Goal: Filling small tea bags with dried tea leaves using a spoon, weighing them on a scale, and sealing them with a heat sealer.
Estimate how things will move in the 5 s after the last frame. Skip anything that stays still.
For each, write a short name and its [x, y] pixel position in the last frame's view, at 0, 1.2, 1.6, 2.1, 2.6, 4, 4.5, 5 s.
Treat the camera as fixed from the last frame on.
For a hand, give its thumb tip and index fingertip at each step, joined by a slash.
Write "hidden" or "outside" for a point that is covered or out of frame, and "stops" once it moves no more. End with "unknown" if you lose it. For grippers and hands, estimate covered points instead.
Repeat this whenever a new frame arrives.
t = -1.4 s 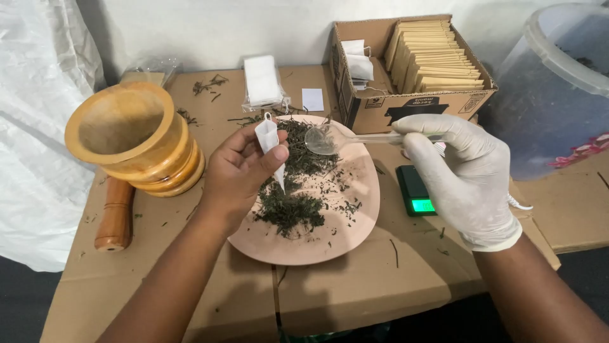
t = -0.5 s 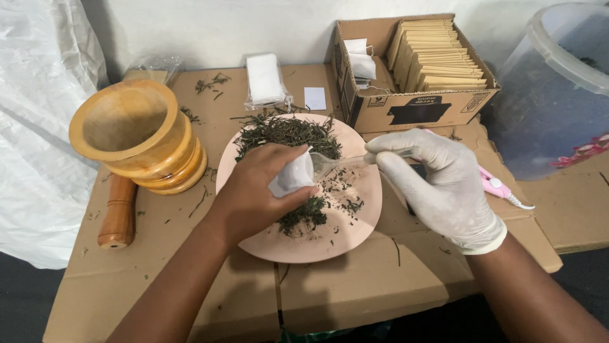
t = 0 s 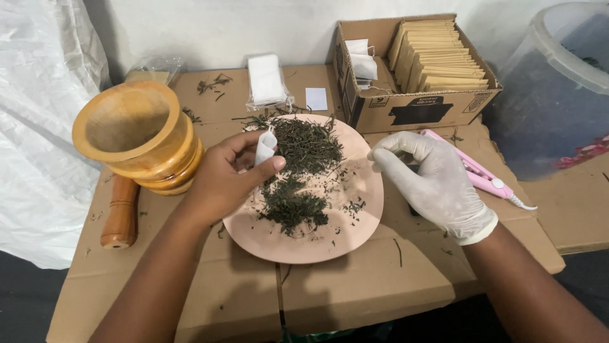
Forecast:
white drawstring tea bag: [265, 152] [278, 169] [282, 177] [294, 184] [303, 191] [295, 182] [297, 184] [296, 173]
clear plastic spoon: [354, 166] [345, 164] [349, 157] [338, 168] [331, 176] [336, 172] [339, 174] [327, 176]
left hand: [280, 161]/[274, 137] [295, 193]/[285, 148] [305, 198]/[294, 152] [310, 203]/[308, 160] [319, 204]/[317, 169] [313, 191]/[312, 152] [316, 194]/[312, 154] [314, 181]/[302, 141]
right hand: [374, 152]/[370, 164] [379, 140]/[370, 140] [388, 133]/[376, 133] [367, 152]/[359, 150] [332, 179]/[327, 169] [358, 167]/[353, 158] [365, 169]/[362, 160] [351, 195]/[342, 180]

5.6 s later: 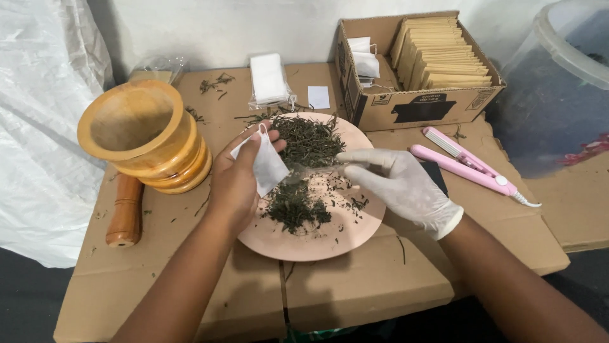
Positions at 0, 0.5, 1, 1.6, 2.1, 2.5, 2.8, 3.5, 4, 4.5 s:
white drawstring tea bag: [265, 164] [303, 168] [312, 172] [311, 171] [303, 175] [313, 172] [317, 167] [315, 168] [309, 167] [315, 173]
left hand: [257, 137]/[266, 121] [287, 144]/[309, 123] [296, 148]/[300, 147] [300, 164]/[299, 168] [312, 169]/[312, 170] [306, 163]/[308, 155] [306, 176]/[301, 169] [305, 162]/[304, 155] [315, 173]/[301, 153] [311, 176]/[294, 148]
right hand: [343, 172]/[336, 159] [327, 184]/[325, 153] [324, 166]/[323, 156] [326, 161]/[323, 151] [330, 173]/[325, 168] [332, 163]/[333, 163] [336, 162]/[338, 167] [331, 163]/[325, 153] [322, 178]/[325, 160] [310, 188]/[311, 168]

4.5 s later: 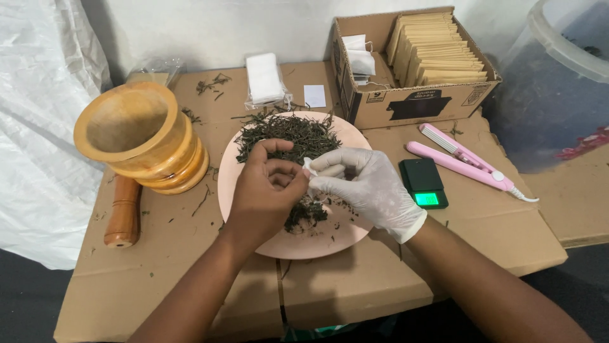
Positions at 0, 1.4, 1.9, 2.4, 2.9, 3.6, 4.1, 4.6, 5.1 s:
white drawstring tea bag: [309, 171] [281, 157] [270, 167] [270, 170] [261, 162] [291, 190] [273, 166] [276, 171] [286, 175]
clear plastic spoon: hidden [322, 158] [317, 167] [320, 168] [316, 188] [329, 174] [331, 162] [344, 146] [343, 146]
left hand: [306, 175]/[289, 148] [290, 172]/[280, 130] [277, 186]/[273, 143] [277, 189]/[271, 148] [269, 178]/[261, 142] [292, 197]/[287, 166] [283, 189]/[274, 149] [286, 190]/[279, 151] [296, 193]/[290, 156]
right hand: [304, 187]/[306, 167] [343, 175]/[339, 161] [336, 178]/[336, 169] [337, 172]/[330, 148] [321, 172]/[319, 153] [339, 143]/[348, 131] [355, 132]/[363, 125] [377, 117]/[382, 110] [368, 124]/[375, 109]

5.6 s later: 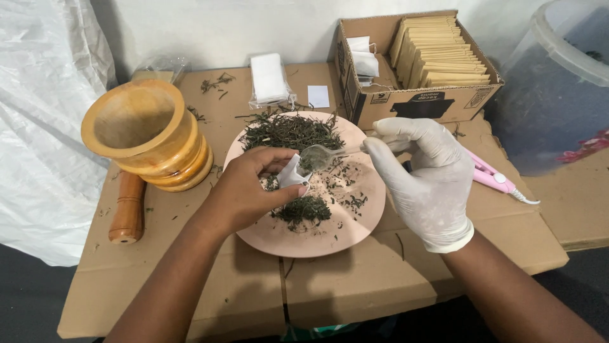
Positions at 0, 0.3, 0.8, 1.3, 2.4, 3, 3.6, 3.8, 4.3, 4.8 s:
white drawstring tea bag: [292, 173] [296, 172] [276, 175] [283, 181] [280, 163] [294, 168] [293, 165] stops
clear plastic spoon: [345, 152] [345, 153] [356, 150] [341, 158] [343, 151] [352, 139] [350, 141] [349, 141] [358, 137] [353, 138]
left hand: [302, 190]/[299, 154] [303, 189]/[300, 155] [273, 177]/[277, 155] [285, 178]/[283, 160] [288, 179]/[277, 143] [304, 189]/[294, 151] [302, 182]/[293, 147] [301, 183]/[293, 148] [299, 180]/[294, 143] [298, 178]/[293, 142]
right hand: [369, 143]/[380, 127] [367, 144]/[378, 132] [378, 127]/[386, 115] [347, 134]/[357, 127] [365, 127]/[370, 120] [383, 114]/[392, 102] [377, 126]/[390, 109] [381, 128]/[395, 109] [396, 116]/[406, 103] [395, 114]/[403, 104]

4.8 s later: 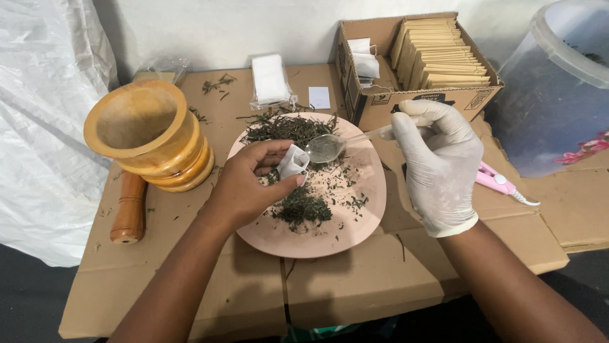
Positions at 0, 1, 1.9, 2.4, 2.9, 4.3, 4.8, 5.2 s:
white drawstring tea bag: [293, 163] [290, 172] [300, 167] [297, 162] [278, 147] [320, 179] [332, 150] [334, 148]
clear plastic spoon: [355, 139] [340, 156] [338, 148] [346, 134] [330, 160] hidden hidden hidden
left hand: [300, 179]/[294, 143] [300, 182]/[301, 147] [279, 155]/[280, 133] [276, 153]/[277, 125] [255, 145]/[250, 123] [315, 170]/[308, 138] [312, 167]/[296, 157] [308, 163]/[294, 147]
right hand: [396, 115]/[405, 105] [363, 146]/[370, 133] [363, 138]/[372, 119] [389, 122]/[397, 107] [332, 155]/[349, 157] [330, 161]/[331, 160] [333, 157]/[335, 158] [310, 172]/[317, 167]

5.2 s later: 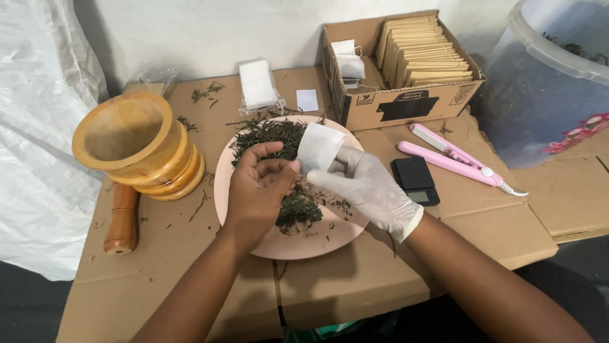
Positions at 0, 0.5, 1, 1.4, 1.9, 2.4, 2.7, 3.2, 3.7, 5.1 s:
white drawstring tea bag: [319, 150] [318, 153] [318, 154] [316, 154] [316, 150] [295, 152] [294, 153] [330, 116] [395, 141] [377, 129]
left hand: [295, 166]/[281, 150] [310, 179]/[296, 153] [310, 174]/[308, 169] [314, 169]/[310, 164] [304, 171]/[302, 173] [313, 169]/[300, 160] [304, 165]/[300, 155] [323, 128]/[329, 118] [383, 139]/[385, 120] [377, 144]/[375, 127]
right hand: [295, 174]/[303, 169] [300, 170]/[303, 169] [302, 167]/[304, 165] [304, 169]/[305, 164] [298, 169]/[298, 167] [307, 187]/[300, 167] [307, 170]/[312, 157] [347, 128]/[344, 115] [419, 139]/[398, 129] [427, 193]/[417, 167]

